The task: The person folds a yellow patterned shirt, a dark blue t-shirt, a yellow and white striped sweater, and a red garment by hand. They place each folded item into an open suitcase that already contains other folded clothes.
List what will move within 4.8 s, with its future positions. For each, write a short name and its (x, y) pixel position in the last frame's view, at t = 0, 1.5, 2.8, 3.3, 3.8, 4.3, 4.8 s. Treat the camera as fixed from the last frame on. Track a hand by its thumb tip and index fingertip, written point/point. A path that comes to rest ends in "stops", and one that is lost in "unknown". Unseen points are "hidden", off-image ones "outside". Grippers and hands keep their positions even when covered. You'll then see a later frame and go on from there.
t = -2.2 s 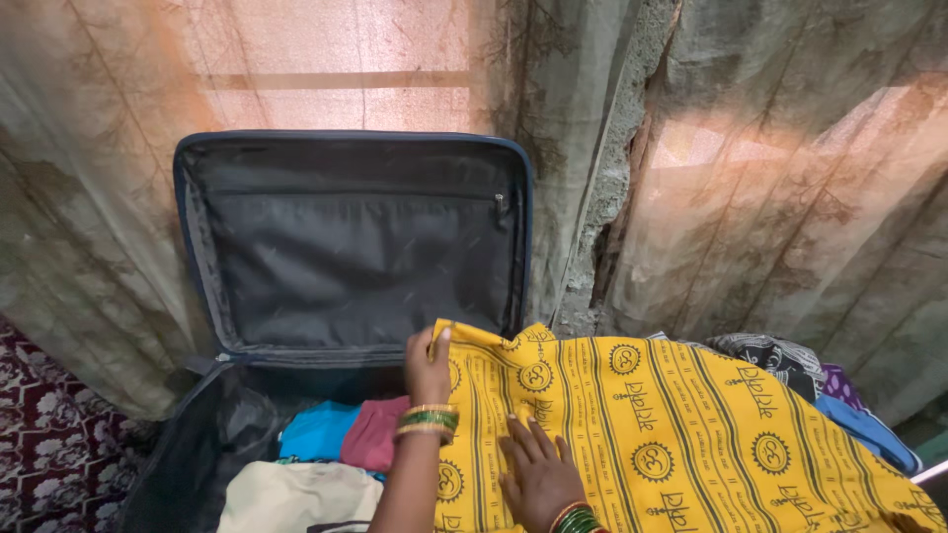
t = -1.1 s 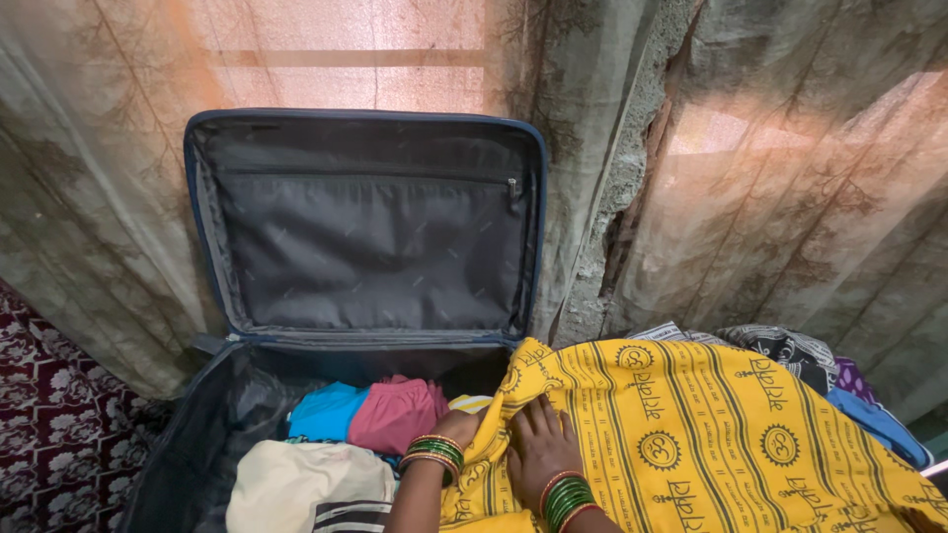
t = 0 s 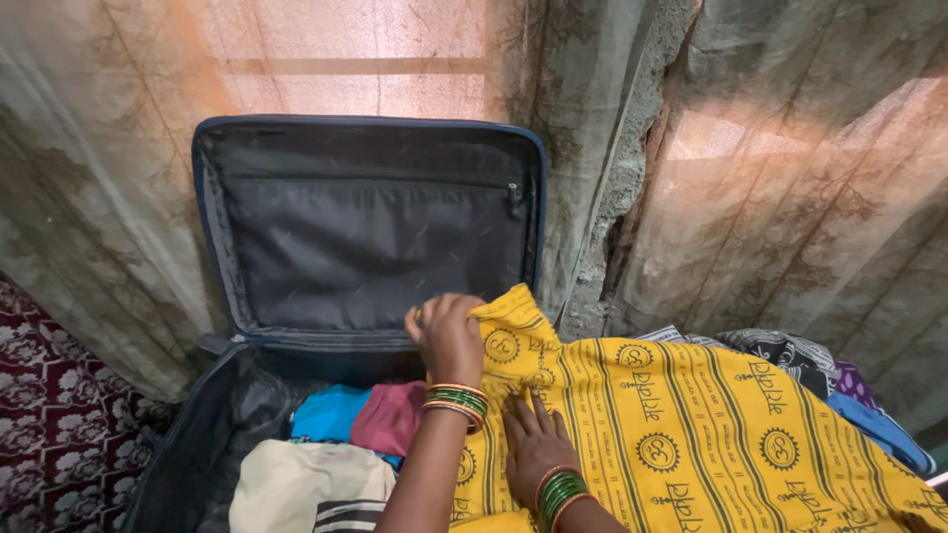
yellow patterned shirt: (659, 437) (681, 498) (681, 504) (681, 507) (686, 512) (694, 516) (700, 517)
left hand: (475, 316)/(481, 308) (462, 471)/(436, 469) (456, 484)/(442, 512) (439, 467)/(437, 471) (441, 473)/(435, 486) (453, 492)/(431, 461) (540, 514)/(515, 478)
right hand: (511, 452)/(509, 405) (605, 502)/(574, 465) (582, 461)/(596, 465) (579, 455)/(591, 451) (581, 467)/(594, 448) (590, 474)/(595, 452) (591, 499)/(586, 457)

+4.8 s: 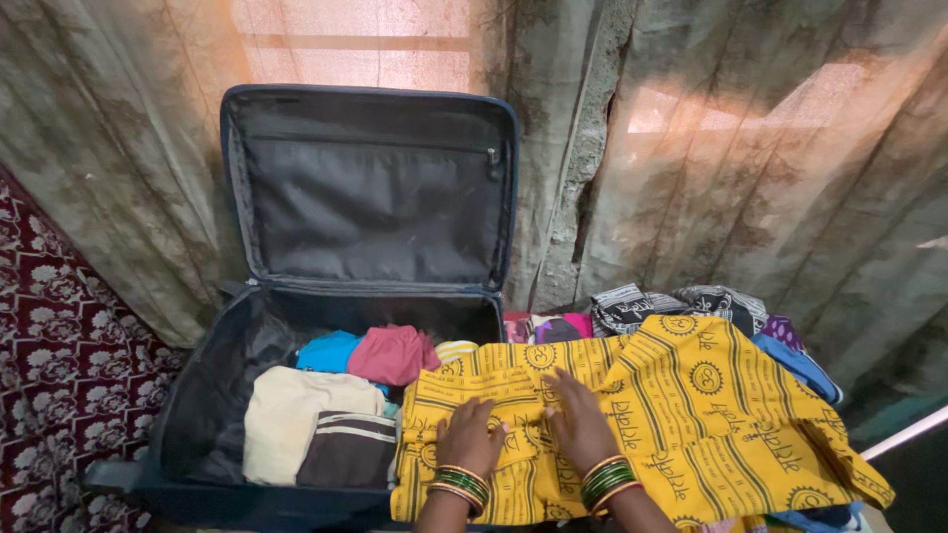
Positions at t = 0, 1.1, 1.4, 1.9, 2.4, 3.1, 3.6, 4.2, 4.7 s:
yellow patterned shirt: (637, 425) (616, 430) (612, 424) (561, 424) (552, 428) (545, 425) (552, 427) (546, 429) (534, 427)
left hand: (507, 425)/(489, 400) (441, 410)/(432, 413) (454, 415)/(439, 404) (361, 378)/(347, 366) (337, 410)/(323, 398) (534, 448)/(510, 404) (537, 449)/(508, 397) (541, 461)/(501, 407) (626, 490)/(621, 426)
right hand: (549, 411)/(547, 379) (506, 439)/(512, 407) (501, 438)/(506, 405) (447, 430)/(455, 397) (471, 436)/(482, 407) (584, 458)/(587, 418) (670, 456)/(668, 422) (695, 443)/(686, 430) (719, 454)/(750, 442)

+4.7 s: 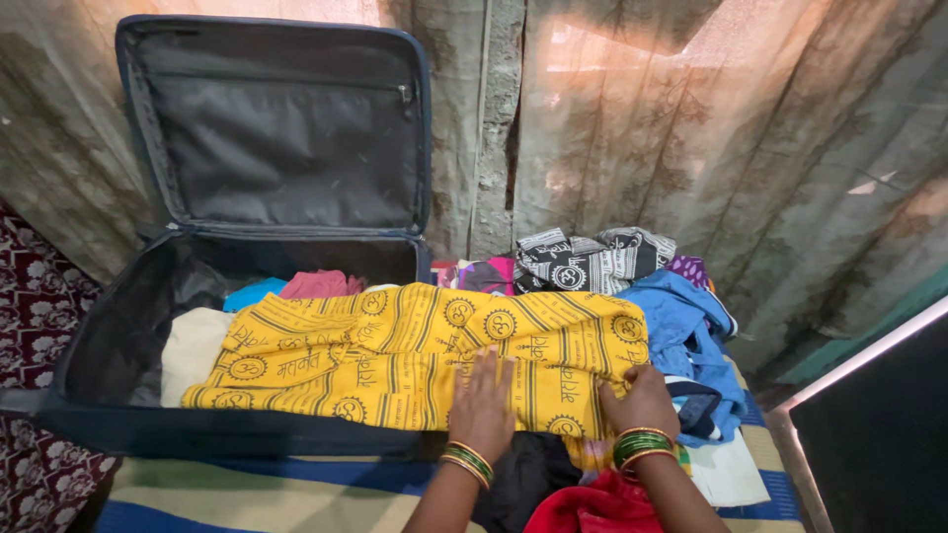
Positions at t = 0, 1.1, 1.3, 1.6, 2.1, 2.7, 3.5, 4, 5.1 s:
left hand: (511, 415)/(508, 357) (560, 415)/(560, 374) (563, 406)/(560, 372) (551, 361)/(540, 370) (562, 370)/(562, 349) (568, 385)/(578, 363) (566, 413)/(577, 393) (548, 382)/(547, 373) (518, 328)/(501, 332)
right hand: (601, 382)/(631, 371) (634, 366)/(636, 363) (635, 349)/(639, 349) (632, 331)/(647, 324) (613, 346)/(618, 325) (619, 362)/(610, 336) (651, 356)/(643, 372) (629, 337)/(633, 334) (593, 379)/(599, 365)

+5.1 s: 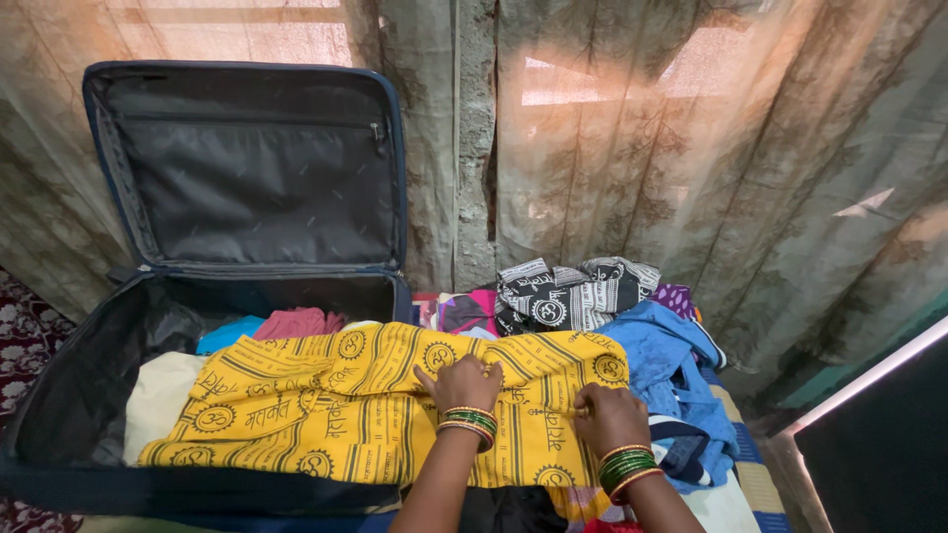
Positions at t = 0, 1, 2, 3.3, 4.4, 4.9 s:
left hand: (497, 369)/(480, 372) (519, 378)/(503, 363) (553, 472)/(579, 435) (553, 380)/(563, 377) (551, 360)/(548, 350) (547, 382)/(545, 381)
right hand: (576, 421)/(581, 406) (553, 375)/(562, 356) (581, 374)/(612, 374) (615, 362)/(632, 357) (610, 367)/(631, 347) (616, 364)/(616, 366)

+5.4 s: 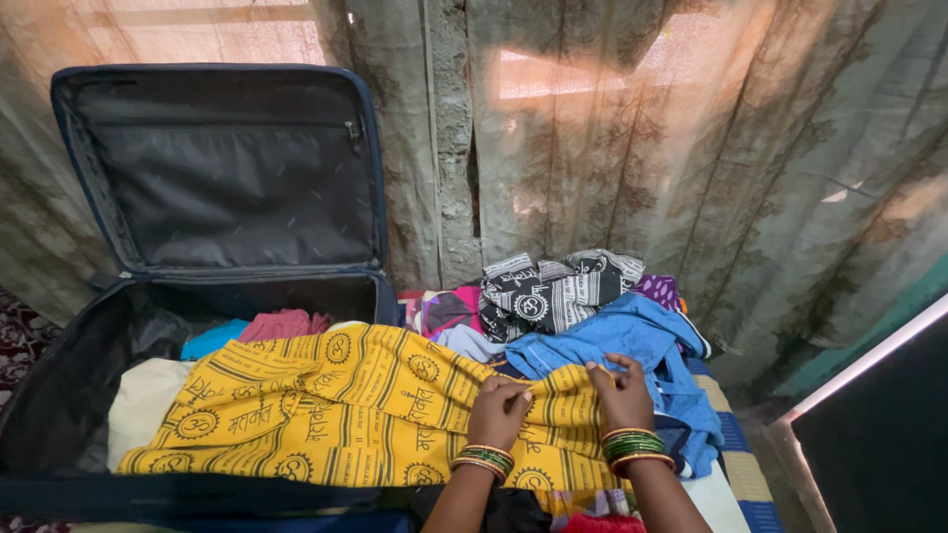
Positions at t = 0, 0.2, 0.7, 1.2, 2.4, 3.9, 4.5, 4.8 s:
yellow patterned shirt: (388, 407) (388, 406) (390, 405) (394, 405) (410, 401) (417, 410) (412, 412) (448, 395)
left hand: (528, 395)/(525, 391) (529, 408)/(530, 402) (530, 407)/(531, 403) (539, 337)/(543, 324) (533, 409)/(509, 372) (456, 394)/(447, 381) (469, 412)/(441, 386) (503, 392)/(480, 364)
right hand: (592, 367)/(608, 363) (576, 375)/(590, 364) (615, 365)/(619, 372) (596, 361)/(600, 361) (598, 356)/(591, 360) (559, 359)/(563, 350) (534, 387)/(542, 388) (592, 350)/(597, 350)

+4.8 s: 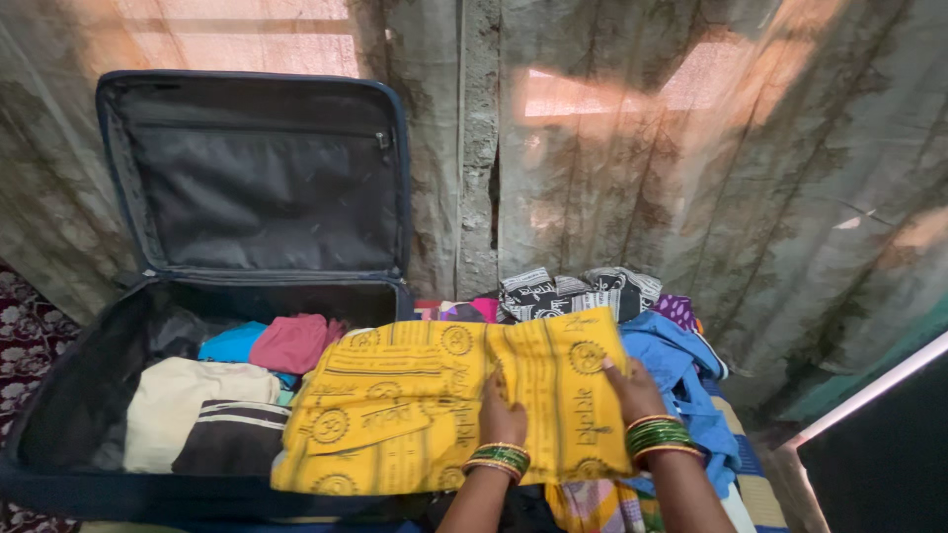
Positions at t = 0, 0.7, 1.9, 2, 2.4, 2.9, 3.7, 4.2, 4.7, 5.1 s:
yellow patterned shirt: (462, 404) (534, 398) (470, 407) (469, 412) (463, 416) (458, 423) (518, 308) (540, 394) (533, 407) (536, 408)
left hand: (517, 403)/(494, 374) (595, 411)/(573, 363) (422, 383)/(439, 396) (418, 392)/(428, 397) (397, 394)/(384, 387) (401, 395)/(390, 384) (466, 310)/(524, 305) (458, 398)/(493, 396) (447, 407)/(450, 414) (456, 421)/(454, 430)
right hand: (607, 363)/(610, 364) (670, 344)/(666, 347) (412, 399)/(421, 376) (426, 396)/(430, 379) (514, 391)/(548, 383) (497, 398)/(497, 398) (531, 373)/(509, 333) (545, 490)/(516, 447) (603, 392)/(632, 377) (619, 405)/(630, 411)

